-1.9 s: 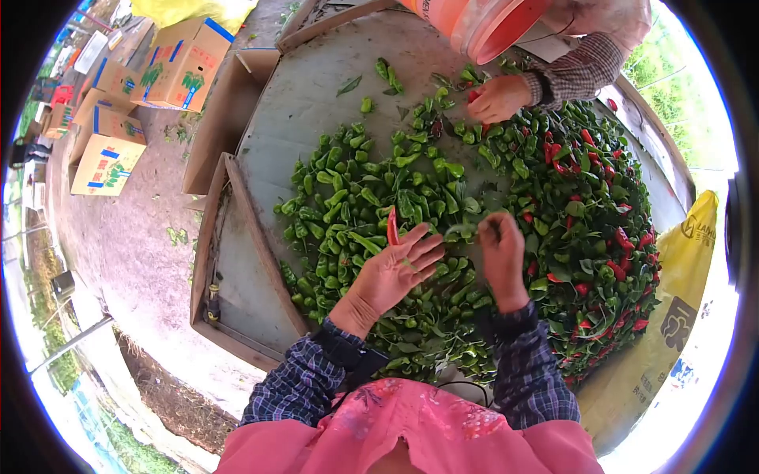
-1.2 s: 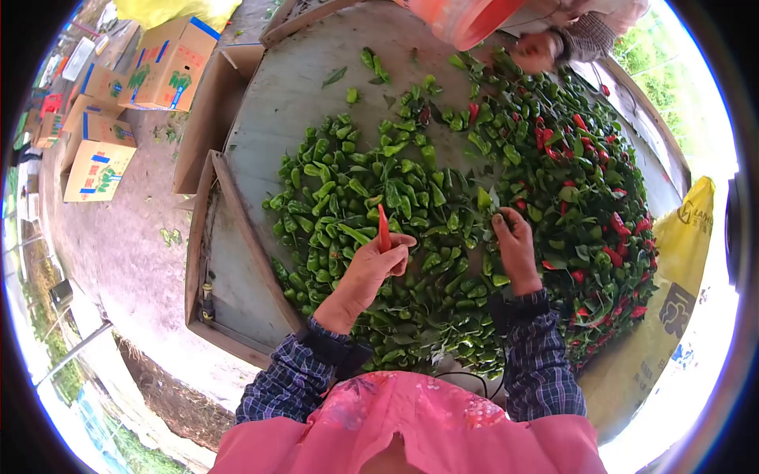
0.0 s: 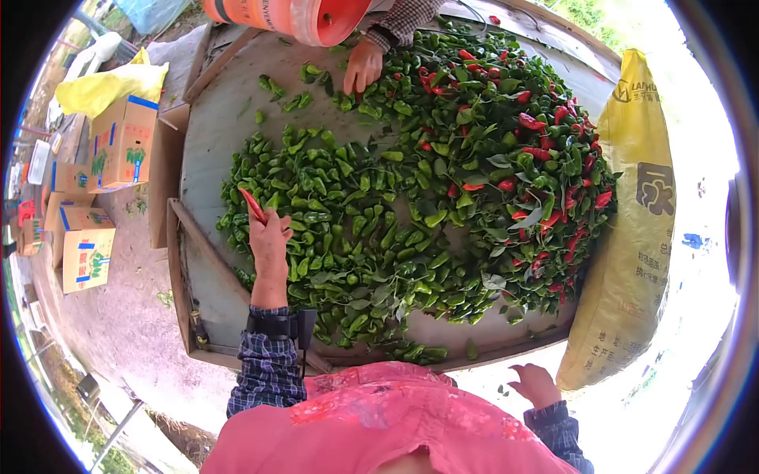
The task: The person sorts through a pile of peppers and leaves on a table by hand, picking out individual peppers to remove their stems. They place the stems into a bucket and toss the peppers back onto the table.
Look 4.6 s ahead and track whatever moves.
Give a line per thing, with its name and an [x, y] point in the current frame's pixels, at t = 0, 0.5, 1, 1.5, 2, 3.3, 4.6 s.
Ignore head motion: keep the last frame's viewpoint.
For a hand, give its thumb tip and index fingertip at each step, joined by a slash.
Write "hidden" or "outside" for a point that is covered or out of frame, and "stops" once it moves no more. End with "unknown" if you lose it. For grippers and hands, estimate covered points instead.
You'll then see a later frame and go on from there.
long red chili pepper: [254, 206] [418, 137] [396, 122] [386, 143] [401, 125] [314, 218] [335, 260]
left hand: [275, 206]/[270, 201] [415, 151]/[419, 134] [397, 137]/[397, 112] [383, 159]/[375, 139] [394, 145]/[392, 120] [299, 230]/[308, 212] [350, 284]/[356, 275]
right hand: [506, 384]/[509, 366] [467, 171]/[495, 123] [407, 151]/[433, 103] [429, 146]/[436, 95] [421, 122]/[428, 79] [342, 294]/[323, 250] [431, 267]/[440, 258]

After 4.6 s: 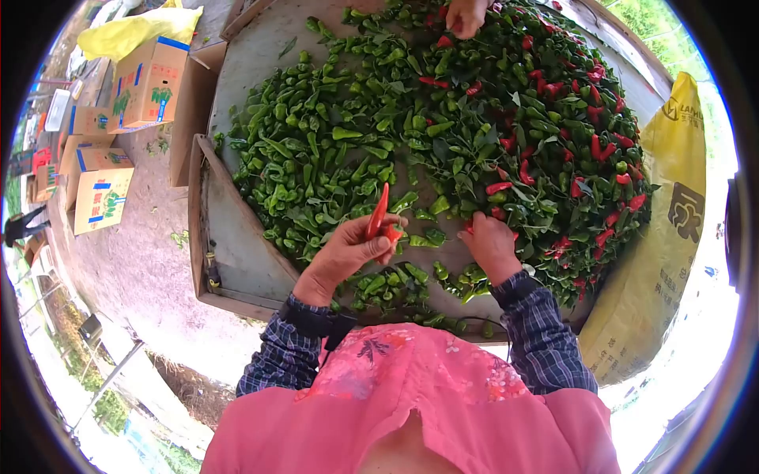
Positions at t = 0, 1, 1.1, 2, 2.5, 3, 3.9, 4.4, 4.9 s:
long red chili pepper: [378, 211] [505, 179] [504, 177] [432, 225] [416, 260] [498, 252] [416, 275] [417, 297] [437, 281]
handful of red peppers: hidden [500, 247] [500, 247] [498, 258] [498, 264] [546, 326] [563, 248] [578, 308] [561, 262]
left hand: [392, 239]/[398, 230] [503, 199]/[497, 185] [502, 199]/[496, 185] [446, 240]/[439, 227] [434, 273]/[424, 274] [487, 254]/[489, 250] [431, 297]/[436, 277] [430, 318]/[433, 306] [452, 303]/[449, 298]
right hand: [467, 235]/[478, 228] [511, 221]/[519, 213] [503, 236]/[518, 225] [467, 238]/[471, 232] [499, 269]/[502, 261] [543, 316]/[547, 312] [557, 255]/[569, 240] [574, 291]/[581, 282] [551, 253]/[560, 244]

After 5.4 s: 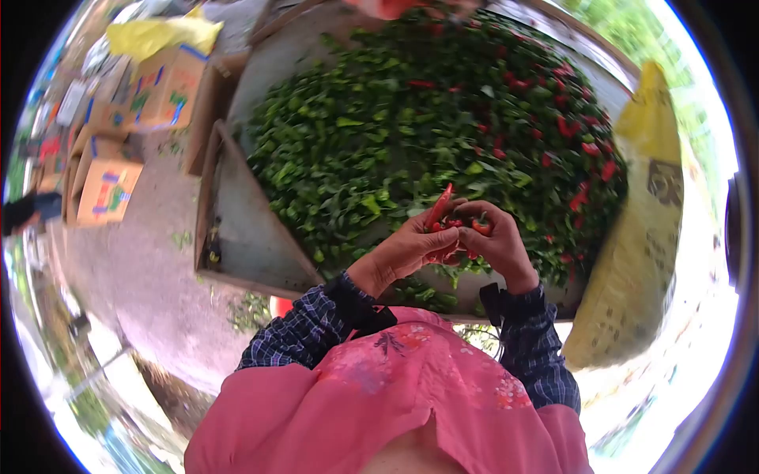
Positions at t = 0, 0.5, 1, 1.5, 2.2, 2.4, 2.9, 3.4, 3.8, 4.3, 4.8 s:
long red chili pepper: [439, 207] [277, 357] hidden hidden hidden hidden hidden hidden hidden hidden hidden
handful of red peppers: [479, 226] [278, 331] hidden hidden hidden hidden hidden hidden hidden hidden hidden
stubby red pepper: hidden hidden hidden [457, 190] [395, 155] [389, 157] [436, 185] [469, 226] [472, 229] [488, 199] [458, 219]
curled red pepper: hidden hidden hidden hidden hidden hidden hidden [443, 188] [443, 188] [443, 188] [446, 204]
left hand: [451, 230]/[456, 202] [286, 351]/[282, 341] [287, 271]/[276, 254] [455, 159]/[454, 134] [374, 166]/[381, 131] [354, 157]/[353, 122] [420, 188]/[427, 183] [453, 232]/[454, 213] [464, 243]/[464, 212] [316, 197]/[319, 174] [428, 205]/[432, 190]
right hand: [460, 234]/[460, 215] [285, 348]/[270, 326] [454, 154]/[461, 126] [435, 219]/[446, 185] [399, 159]/[401, 149] [395, 165]/[397, 154] [435, 193]/[445, 169] [453, 223]/[464, 205] [458, 220]/[465, 205] [480, 193]/[477, 181] [448, 217]/[453, 210]

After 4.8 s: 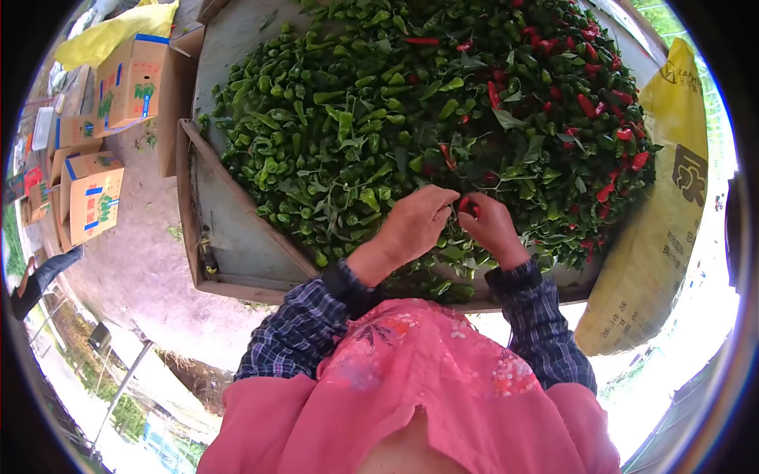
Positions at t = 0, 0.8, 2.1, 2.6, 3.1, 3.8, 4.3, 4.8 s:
stubby red pepper: [477, 212] [509, 229] hidden [541, 209] [534, 237] [502, 261] hidden hidden
curled red pepper: [465, 204] [511, 227] hidden hidden hidden hidden hidden hidden
small red pepper: hidden hidden [440, 179] [401, 184] [514, 230] [501, 261] hidden hidden
left hand: [446, 213]/[450, 193] [480, 257]/[483, 254] [434, 184]/[428, 174] [426, 190]/[423, 185] [502, 244]/[505, 235] [478, 273]/[477, 266] [337, 226]/[334, 211] [379, 247]/[388, 234]
right hand: [466, 212]/[470, 201] [489, 227]/[491, 222] [505, 202]/[503, 194] [522, 207]/[530, 179] [506, 238]/[524, 197] [484, 266]/[485, 248] [489, 223]/[485, 214] [459, 272]/[453, 261]

